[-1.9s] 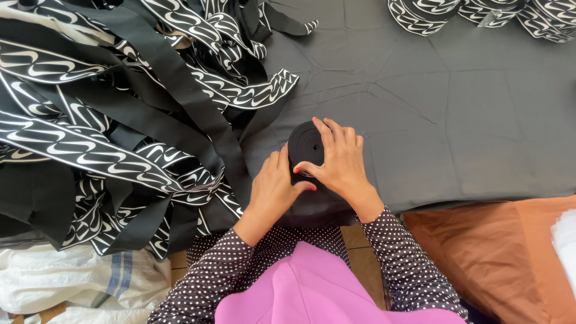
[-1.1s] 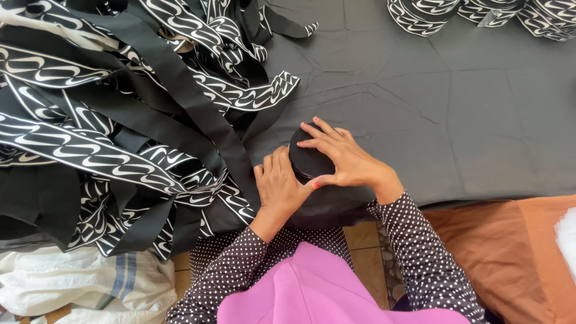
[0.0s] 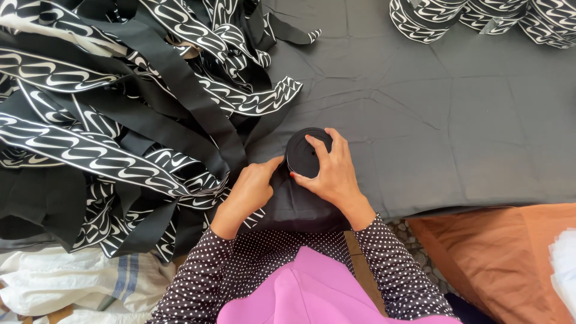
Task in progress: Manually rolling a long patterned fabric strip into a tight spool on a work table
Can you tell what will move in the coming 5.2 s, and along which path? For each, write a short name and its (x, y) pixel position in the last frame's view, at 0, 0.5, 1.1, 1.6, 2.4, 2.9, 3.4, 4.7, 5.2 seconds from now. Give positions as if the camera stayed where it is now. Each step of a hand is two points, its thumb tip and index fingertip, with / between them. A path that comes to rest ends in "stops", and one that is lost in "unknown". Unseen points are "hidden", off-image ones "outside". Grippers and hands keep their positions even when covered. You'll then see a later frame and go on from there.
left hand: (264, 181)/(284, 157) (297, 172)/(285, 154) (298, 171)/(283, 153) (273, 185)/(282, 160) (312, 188)/(284, 160) (317, 183)/(285, 160) (316, 183)/(284, 160) (290, 176)/(283, 176) (287, 178)/(288, 173)
right hand: (293, 176)/(309, 137) (295, 176)/(308, 132) (323, 182)/(288, 140) (305, 181)/(301, 135) (305, 162)/(315, 129) (303, 161)/(287, 144) (304, 156)/(297, 127) (314, 184)/(312, 124) (312, 184)/(299, 132)

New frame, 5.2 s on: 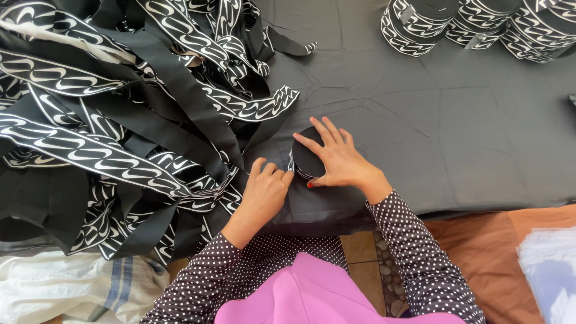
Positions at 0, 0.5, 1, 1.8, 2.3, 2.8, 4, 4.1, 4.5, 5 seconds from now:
left hand: (285, 183)/(285, 177) (293, 175)/(288, 167) (295, 174)/(284, 160) (289, 176)/(285, 160) (268, 183)/(270, 182) (295, 180)/(290, 175) (301, 176)/(284, 171) stops
right hand: (309, 187)/(297, 137) (302, 182)/(298, 128) (318, 200)/(316, 155) (329, 197)/(302, 143) (311, 189)/(317, 133) (299, 180)/(319, 132) (302, 166)/(308, 126) (302, 165)/(306, 132) (294, 196)/(290, 146) (335, 186)/(287, 153)

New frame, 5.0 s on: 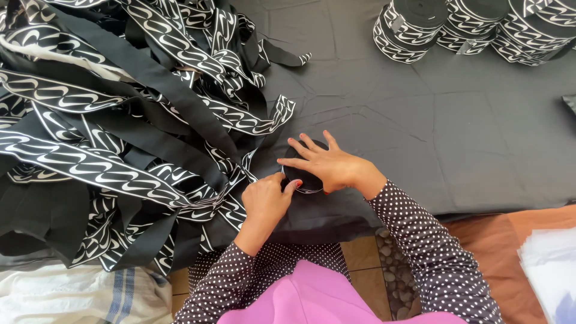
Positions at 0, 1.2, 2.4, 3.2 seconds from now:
left hand: (299, 184)/(282, 178) (280, 182)/(281, 174) (268, 188)/(260, 179) (278, 197)/(287, 195)
right hand: (332, 192)/(284, 161) (290, 185)/(307, 135) (289, 172)/(293, 148) (289, 165)/(291, 138)

